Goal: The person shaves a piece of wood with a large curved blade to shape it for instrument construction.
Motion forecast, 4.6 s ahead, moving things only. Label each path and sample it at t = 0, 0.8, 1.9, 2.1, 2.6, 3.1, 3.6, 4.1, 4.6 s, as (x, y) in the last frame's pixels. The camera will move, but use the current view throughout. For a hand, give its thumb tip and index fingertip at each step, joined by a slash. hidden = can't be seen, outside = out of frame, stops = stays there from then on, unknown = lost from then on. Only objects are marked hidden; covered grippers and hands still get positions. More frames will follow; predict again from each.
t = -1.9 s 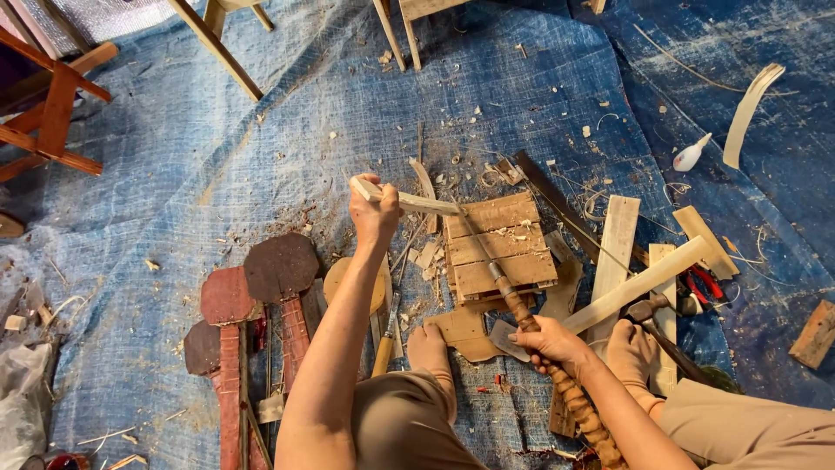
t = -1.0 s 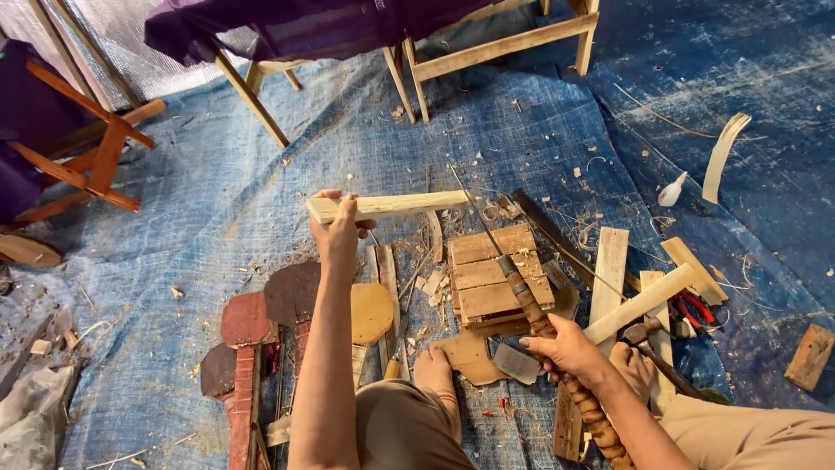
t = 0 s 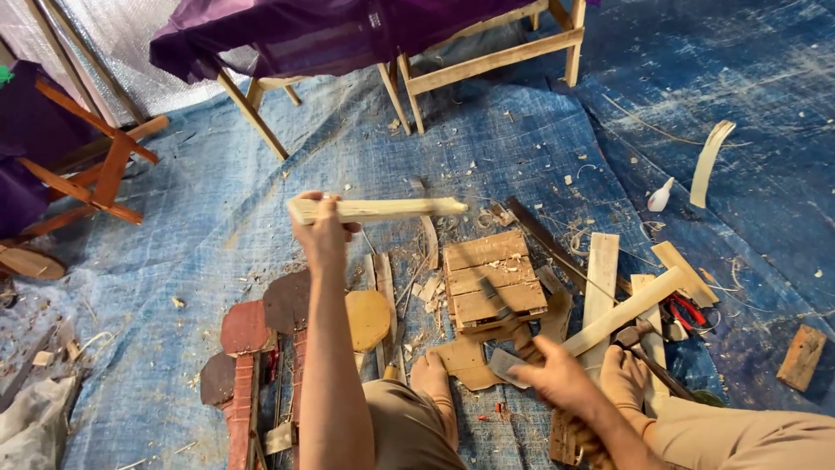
pale flat wooden strip: (378, 209) (351, 239) (347, 233) (358, 233) (374, 298) (389, 299) (398, 264) (381, 277) (379, 274)
large curved blade with wooden handle: (522, 339) (577, 295) (521, 363) (535, 372) (589, 367) (524, 332) (531, 328) (522, 364) (521, 363)
left hand: (330, 202)/(320, 193) (261, 207)/(275, 215) (248, 198)/(267, 206) (244, 202)/(272, 204) (259, 270)/(285, 272) (344, 273)/(351, 273) (335, 246)/(342, 250) (285, 264)/(307, 268) (276, 262)/(301, 265)
right hand: (514, 370)/(523, 361) (568, 333)/(561, 322) (506, 394)/(504, 374) (520, 388)/(515, 352) (567, 356)/(547, 334) (512, 330)/(510, 338) (510, 318)/(506, 328) (513, 349)/(505, 360) (518, 345)/(510, 357)

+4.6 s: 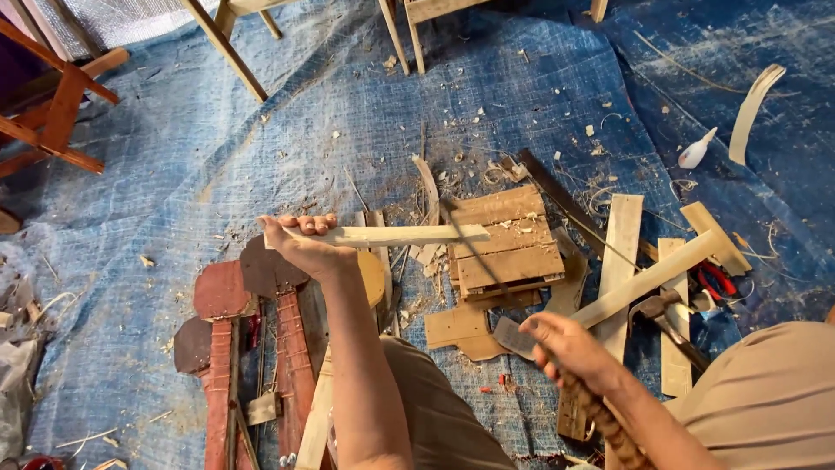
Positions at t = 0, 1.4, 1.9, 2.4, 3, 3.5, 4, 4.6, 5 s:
pale flat wooden strip: (378, 236) (514, 188) (499, 195) (508, 197) (485, 202) (479, 205) (450, 216) (441, 220) (434, 216)
large curved blade with wooden handle: (535, 337) (573, 321) (592, 311) (568, 328) (562, 326) (558, 325) (608, 302) (588, 318) (616, 307)
left hand: (256, 220)/(286, 225) (369, 200)/(389, 189) (376, 201)/(395, 202) (385, 197)/(404, 196) (360, 206)/(382, 205) (348, 210)/(370, 208) (318, 216)/(340, 214) (391, 193)/(413, 195) (390, 198)/(406, 202)
right hand: (533, 318)/(522, 330) (541, 275)/(544, 292) (563, 262)/(560, 284) (540, 275)/(537, 297) (539, 277)/(538, 297) (533, 277)/(531, 296) (581, 254)/(580, 227) (558, 265)/(550, 228) (585, 258)/(574, 232)

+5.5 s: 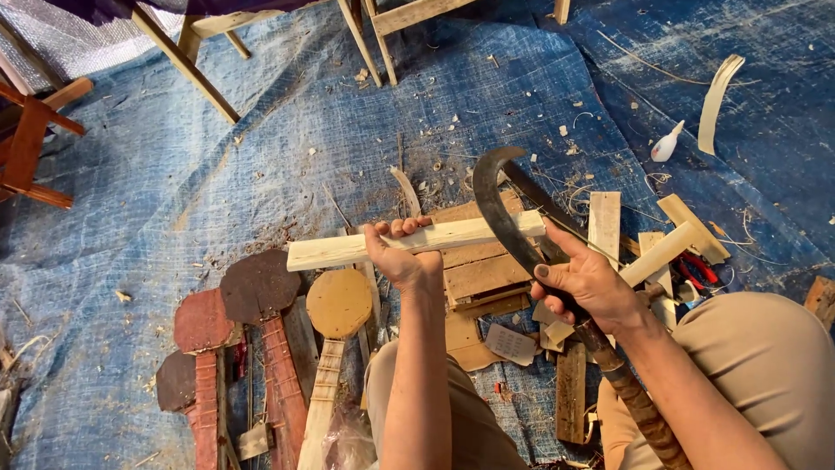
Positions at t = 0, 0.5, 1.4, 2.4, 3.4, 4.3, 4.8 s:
pale flat wooden strip: (417, 239) (404, 241) (411, 238) (406, 241) (400, 255) (410, 248) (393, 252)
large curved blade with wooden handle: (582, 320) (593, 316) (565, 333) (570, 328) (609, 310) (581, 328) (602, 317)
left hand: (363, 225)/(380, 231) (345, 230)/(359, 236) (350, 225)/(371, 230) (347, 227)/(370, 231) (340, 241)/(368, 243) (346, 234)/(374, 239) (342, 231)/(371, 237)
right hand: (538, 268)/(545, 221) (551, 262)/(550, 222) (523, 273)/(533, 233) (526, 276)/(534, 226) (568, 245)/(565, 215) (542, 270)/(541, 228) (546, 260)/(543, 224)

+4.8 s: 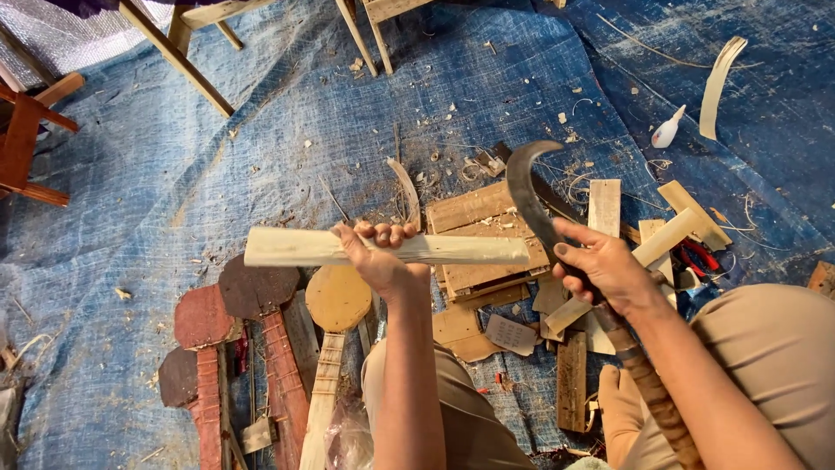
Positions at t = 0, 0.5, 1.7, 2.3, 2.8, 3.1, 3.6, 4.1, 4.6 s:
large curved blade with wooden handle: (603, 311) (578, 329) (577, 332) (609, 321) (566, 337) (583, 334) (568, 338) (583, 329) (598, 325)
left hand: (340, 228)/(368, 233) (337, 234)/(365, 238) (343, 221)/(374, 229) (327, 221)/(355, 227) (331, 229)/(360, 231) (331, 232)/(358, 233) (328, 234)/(357, 233) stops
right hand: (545, 254)/(542, 218) (532, 266)/(530, 227) (523, 273)/(514, 243) (563, 250)/(556, 245) (511, 283)/(527, 225) (528, 274)/(528, 225) (521, 277)/(523, 221) (528, 267)/(522, 224) (547, 259)/(536, 224)

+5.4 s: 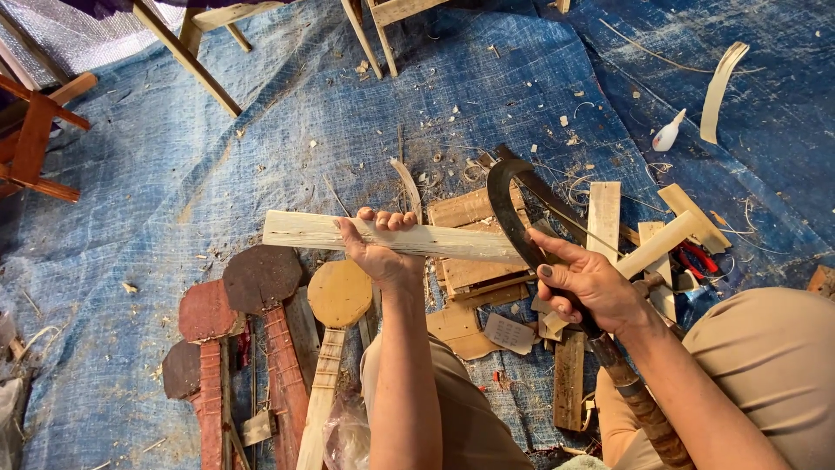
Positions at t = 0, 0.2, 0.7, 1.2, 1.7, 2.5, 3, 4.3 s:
pale flat wooden strip: (398, 238) (403, 238) (415, 238) (401, 240) (394, 236) (401, 236) (410, 229) (393, 240)
large curved blade with wooden handle: (594, 333) (588, 340) (585, 353) (584, 349) (594, 346) (602, 344) (591, 346) (599, 355)
left hand: (332, 221)/(362, 216) (335, 220)/(361, 212) (353, 213)/(378, 213) (334, 219)/(366, 216) (333, 218)/(355, 219) (341, 215)/(362, 213) (363, 211)/(386, 208) (328, 219)/(353, 215)
right hand: (542, 267)/(532, 233) (537, 277)/(529, 233) (531, 301)/(526, 244) (526, 289)/(522, 243) (534, 283)/(527, 244) (553, 274)/(535, 238) (539, 280)/(526, 243) (546, 280)/(529, 248)

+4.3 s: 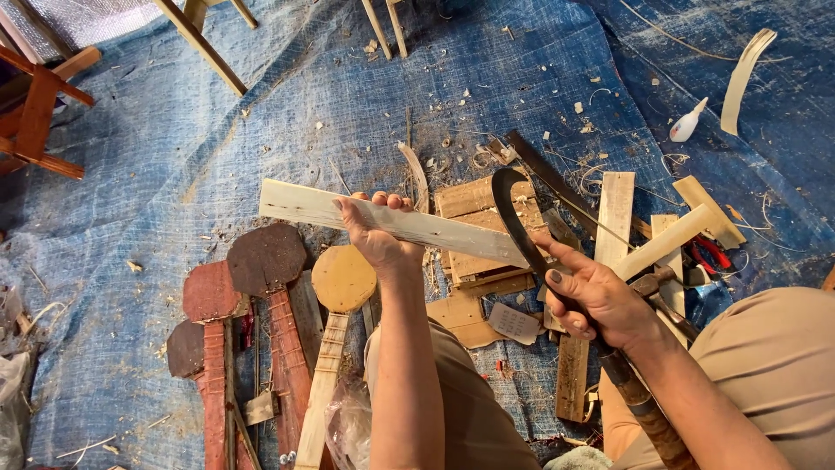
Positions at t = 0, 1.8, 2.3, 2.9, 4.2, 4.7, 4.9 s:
pale flat wooden strip: (398, 225) (362, 233) (352, 240) (273, 256) (417, 378) stops
large curved blade with wooden handle: (603, 346) (558, 370) stops
left hand: (333, 202)/(358, 199) (326, 197)/(348, 202) (326, 199)/(346, 207) (274, 221)/(291, 224) (407, 338)/(404, 338) (383, 367)/(379, 366) (388, 366)/(383, 365)

